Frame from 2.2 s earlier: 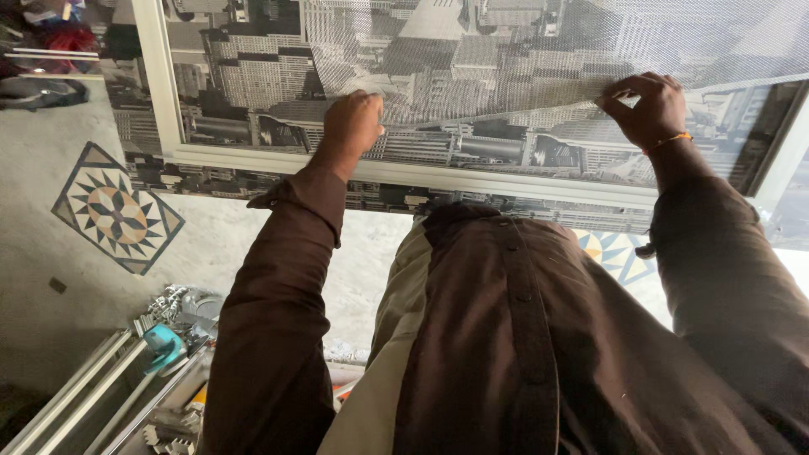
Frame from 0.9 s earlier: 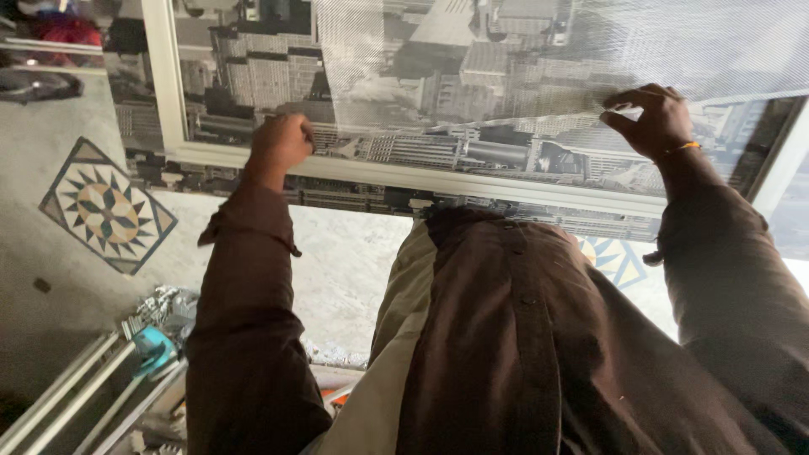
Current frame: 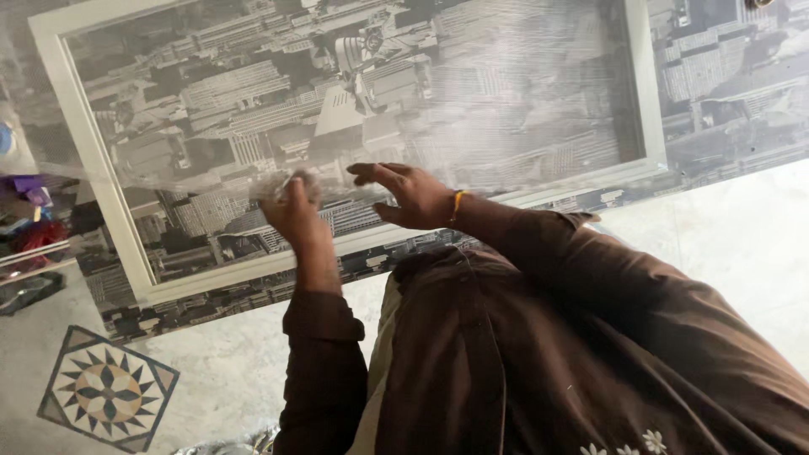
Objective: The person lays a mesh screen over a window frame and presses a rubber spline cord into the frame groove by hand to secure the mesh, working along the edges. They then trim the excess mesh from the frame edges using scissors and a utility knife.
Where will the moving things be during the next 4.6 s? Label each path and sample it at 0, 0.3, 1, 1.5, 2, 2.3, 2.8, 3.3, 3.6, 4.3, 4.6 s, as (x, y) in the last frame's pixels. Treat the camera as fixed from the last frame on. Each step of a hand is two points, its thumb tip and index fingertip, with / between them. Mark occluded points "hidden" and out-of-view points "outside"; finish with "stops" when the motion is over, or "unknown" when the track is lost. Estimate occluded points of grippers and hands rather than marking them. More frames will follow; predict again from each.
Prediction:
translucent gray mesh screen: (392, 95) (385, 99) (387, 110) (462, 99) (466, 99) (477, 96) (472, 97) (469, 102) (470, 100) (468, 105) (451, 110)
left hand: (295, 178)/(284, 176) (220, 175)/(203, 177) (101, 98)/(107, 102) (307, 166)/(286, 169) (478, 195)/(463, 192) (481, 188)/(472, 187) (479, 187)/(474, 193) (471, 186)/(459, 195) (467, 188)/(456, 195) (480, 186)/(472, 182) (471, 172)/(467, 181)
right hand: (384, 209)/(362, 169) (525, 218)/(521, 166) (533, 210)/(517, 178) (498, 173)/(494, 168) (467, 185)/(461, 179) (481, 184)/(473, 180) (484, 184)/(478, 184) (473, 184)/(478, 176) (471, 182)/(474, 175) (483, 175)/(479, 173) (482, 173)/(481, 171)

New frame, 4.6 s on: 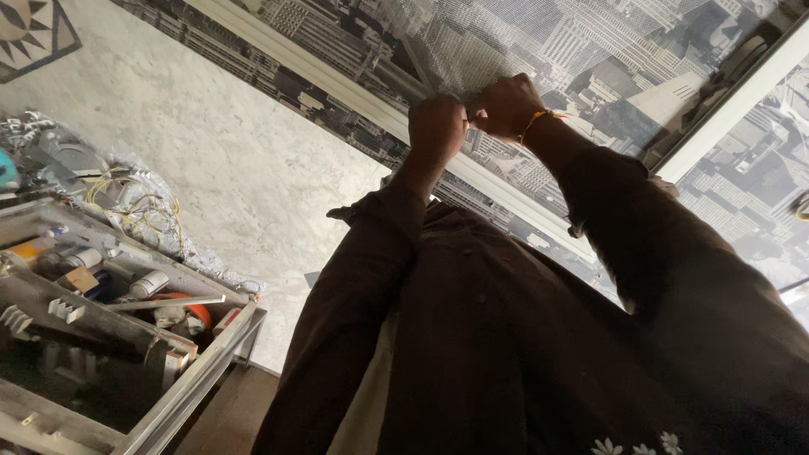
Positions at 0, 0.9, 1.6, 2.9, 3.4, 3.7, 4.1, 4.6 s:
translucent gray mesh screen: (506, 38) (489, 36) (475, 28) (495, 31) (483, 21) (478, 20) (468, 18) (465, 10)
left hand: (465, 115)/(454, 120) (462, 115)/(451, 116) (460, 117)/(451, 117) (490, 102)/(481, 103) stops
right hand: (471, 125)/(472, 123) (488, 113)/(489, 107) (498, 105)/(501, 93) (494, 105)/(494, 100) (509, 102)/(507, 93) (506, 88)/(507, 86) (521, 87)/(523, 80) (530, 75)/(534, 68)

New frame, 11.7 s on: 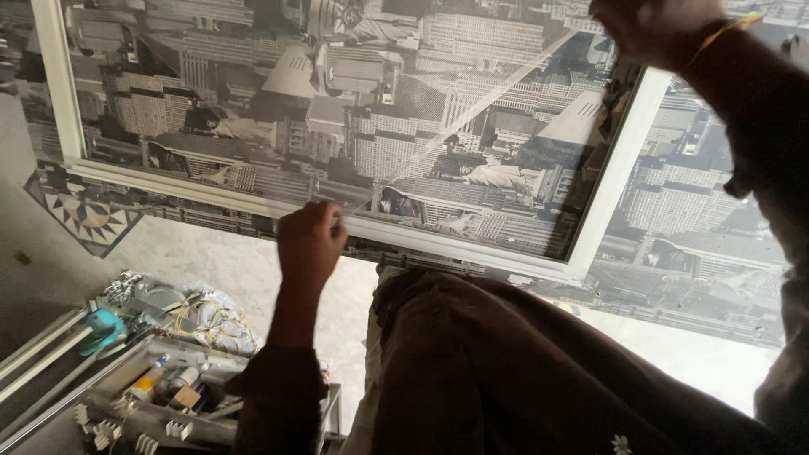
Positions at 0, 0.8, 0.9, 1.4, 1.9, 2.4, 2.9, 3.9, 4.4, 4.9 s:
translucent gray mesh screen: (335, 76) (299, 151) (306, 147) (316, 171) (328, 167) (330, 156) (334, 155) (329, 167) (332, 160) (332, 154)
left hand: (339, 219)/(332, 217) (434, 203)/(426, 182) (435, 194)/(430, 179) (415, 207)/(410, 203) (426, 204)/(419, 202) (427, 196)/(419, 196) (427, 197)/(418, 195) (423, 223)/(415, 205) (436, 215)/(431, 209) (439, 205)/(429, 198)

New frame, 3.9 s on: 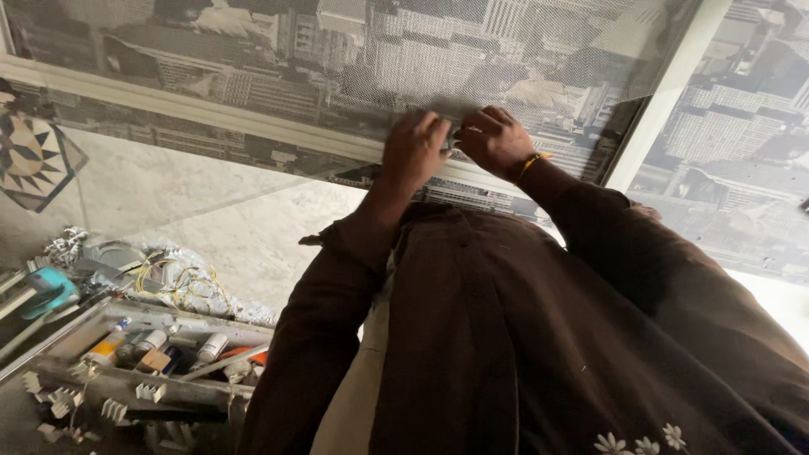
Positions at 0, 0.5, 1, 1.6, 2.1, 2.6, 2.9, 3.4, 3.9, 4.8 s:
translucent gray mesh screen: (341, 76) (344, 68) (343, 62) (348, 52) (342, 43) (346, 38) (341, 35) (346, 29) (349, 67) (357, 64)
left hand: (446, 150)/(438, 127) (461, 141)/(456, 134) (462, 130)/(452, 122) (462, 130)/(452, 126) (460, 131)/(451, 126) (458, 128)/(449, 126) (458, 129)/(448, 125) (450, 131)/(442, 128) (420, 167)/(418, 146) (500, 137)/(491, 122)
right hand: (461, 145)/(460, 138) (470, 140)/(471, 134) (475, 137)/(475, 123) (491, 134)/(493, 118) (499, 127)/(501, 115) (514, 122)/(515, 107) (517, 114)/(523, 103) (529, 120)/(535, 101) (495, 155)/(500, 149) (512, 137)/(516, 132)

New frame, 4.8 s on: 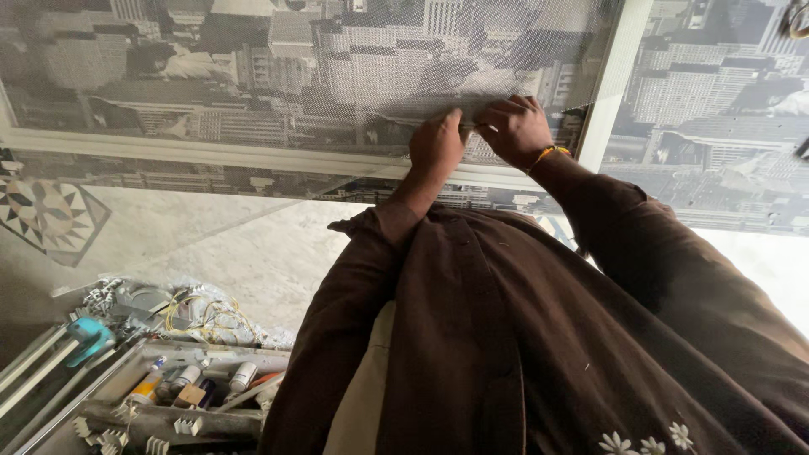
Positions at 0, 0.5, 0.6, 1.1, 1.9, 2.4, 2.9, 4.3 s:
translucent gray mesh screen: (316, 82) (315, 76) (321, 69) (319, 83) (374, 111) (379, 111) (376, 104) (372, 104)
left hand: (469, 130)/(458, 116) (471, 129)/(461, 126) (469, 130)/(460, 130) (471, 130)/(461, 128) (486, 126)/(486, 115) (525, 108)/(517, 111) (527, 118)/(517, 115) (522, 144)/(511, 139)
right hand: (479, 127)/(482, 122) (489, 123)/(490, 116) (493, 130)/(494, 115) (512, 125)/(513, 114) (529, 116)/(531, 109) (538, 117)/(543, 108) (530, 116)/(530, 111) (533, 140)/(533, 136)

